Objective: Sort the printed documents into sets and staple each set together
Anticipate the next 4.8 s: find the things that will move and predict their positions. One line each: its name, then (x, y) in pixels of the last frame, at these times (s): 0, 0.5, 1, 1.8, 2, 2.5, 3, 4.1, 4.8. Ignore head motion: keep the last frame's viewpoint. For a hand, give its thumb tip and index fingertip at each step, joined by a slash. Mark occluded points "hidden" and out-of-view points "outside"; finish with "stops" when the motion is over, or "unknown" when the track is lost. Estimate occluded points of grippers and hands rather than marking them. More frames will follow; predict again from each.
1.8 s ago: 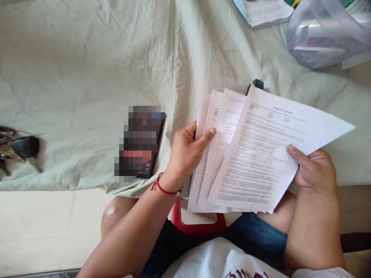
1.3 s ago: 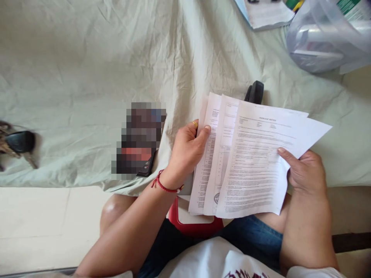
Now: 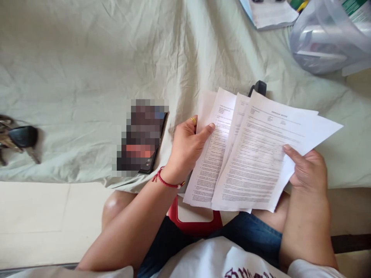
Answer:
stack of printed documents: (252, 151) (246, 156) (255, 149) (255, 150) (255, 150) (255, 149) (253, 146) (253, 143) (251, 143)
left hand: (220, 122)/(213, 126) (223, 119)/(212, 130) (215, 119)/(206, 133) (217, 129)/(212, 128) (219, 125)/(213, 124) (208, 123)/(202, 118) (206, 115)/(192, 112) (206, 123)/(194, 108) (200, 122)/(183, 100)
right hand: (280, 146)/(287, 137) (273, 149)/(276, 140) (284, 145)/(297, 134) (282, 145)/(290, 137) (282, 145)/(290, 137) (286, 145)/(294, 136) (286, 146)/(298, 135) stops

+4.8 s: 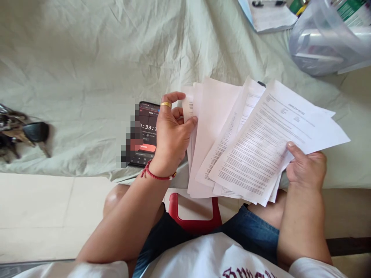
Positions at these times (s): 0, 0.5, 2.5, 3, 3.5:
left hand: (201, 120)/(185, 99) (203, 117)/(198, 111) (216, 130)/(211, 128) unknown
right hand: (284, 142)/(297, 132) (285, 143)/(295, 134) (277, 142)/(288, 131) (279, 141)/(289, 133) (274, 140)/(283, 132)

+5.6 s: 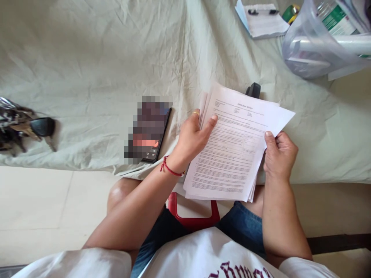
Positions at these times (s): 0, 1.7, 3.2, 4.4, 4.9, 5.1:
stack of printed documents: (231, 144) (294, 95) (257, 99) (296, 85) (301, 67) (277, 70)
left hand: (216, 118)/(212, 120) (248, 131)/(239, 108) (230, 128)/(223, 100) unknown
right hand: (266, 132)/(265, 138) (274, 129)/(285, 104) (280, 123)/(277, 105) (275, 121)/(280, 98) (282, 113)/(279, 94) (297, 113)/(276, 107)

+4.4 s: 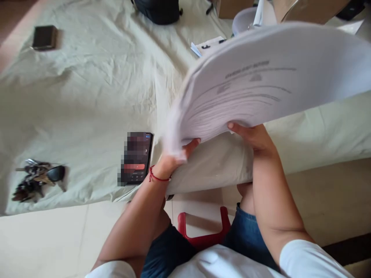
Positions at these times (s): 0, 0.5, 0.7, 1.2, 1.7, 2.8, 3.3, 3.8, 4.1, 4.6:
stack of printed documents: (235, 93) (229, 81) (212, 88) (210, 114) (212, 134) (224, 158) (216, 160) (221, 170) (217, 177) (216, 177)
right hand: (228, 124)/(233, 104) (229, 117)/(229, 102) (239, 114)/(230, 112) (231, 122)/(226, 125) (230, 121)/(228, 128) (242, 115)/(240, 115) (223, 108)/(212, 104) (203, 121)/(194, 114) (202, 126)/(196, 127) (206, 123)/(201, 127)

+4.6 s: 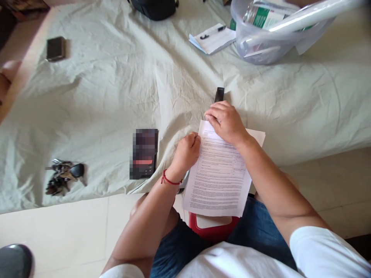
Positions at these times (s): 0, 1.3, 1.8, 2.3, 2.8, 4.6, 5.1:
stack of printed documents: (220, 168) (224, 172) (226, 171) (228, 172) (227, 168) (226, 114) (226, 110)
black stapler: (219, 97) (216, 111) (216, 112) (216, 113) (220, 103) hidden hidden
left hand: (197, 137)/(196, 145) (202, 139)/(199, 144) (203, 138)/(203, 144) (203, 138)/(202, 144) (204, 138)/(203, 145) (198, 120)/(194, 123) (193, 117)/(191, 119)
right hand: (208, 114)/(203, 120) (226, 118)/(213, 118) (226, 122)/(211, 120) (228, 127)/(212, 123) (223, 109)/(218, 106) (253, 106)/(252, 107) unknown

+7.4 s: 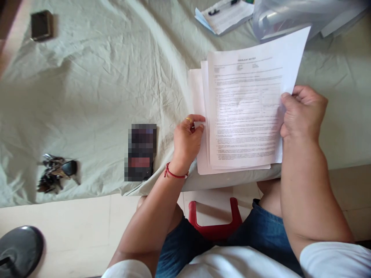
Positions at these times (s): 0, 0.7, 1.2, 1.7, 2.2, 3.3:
stack of printed documents: (243, 110) (242, 110) (238, 112) (242, 110) (242, 111) (255, 98)
left hand: (200, 128)/(202, 119) (205, 116)/(205, 121) (208, 118)/(197, 126) (202, 118)/(191, 118) (199, 116)/(199, 123) (199, 117)/(195, 125)
right hand: (281, 98)/(281, 94) (277, 97)/(278, 94) (276, 96)/(279, 90) (282, 97)/(286, 91) (280, 97)/(283, 92) (297, 91)/(304, 86)

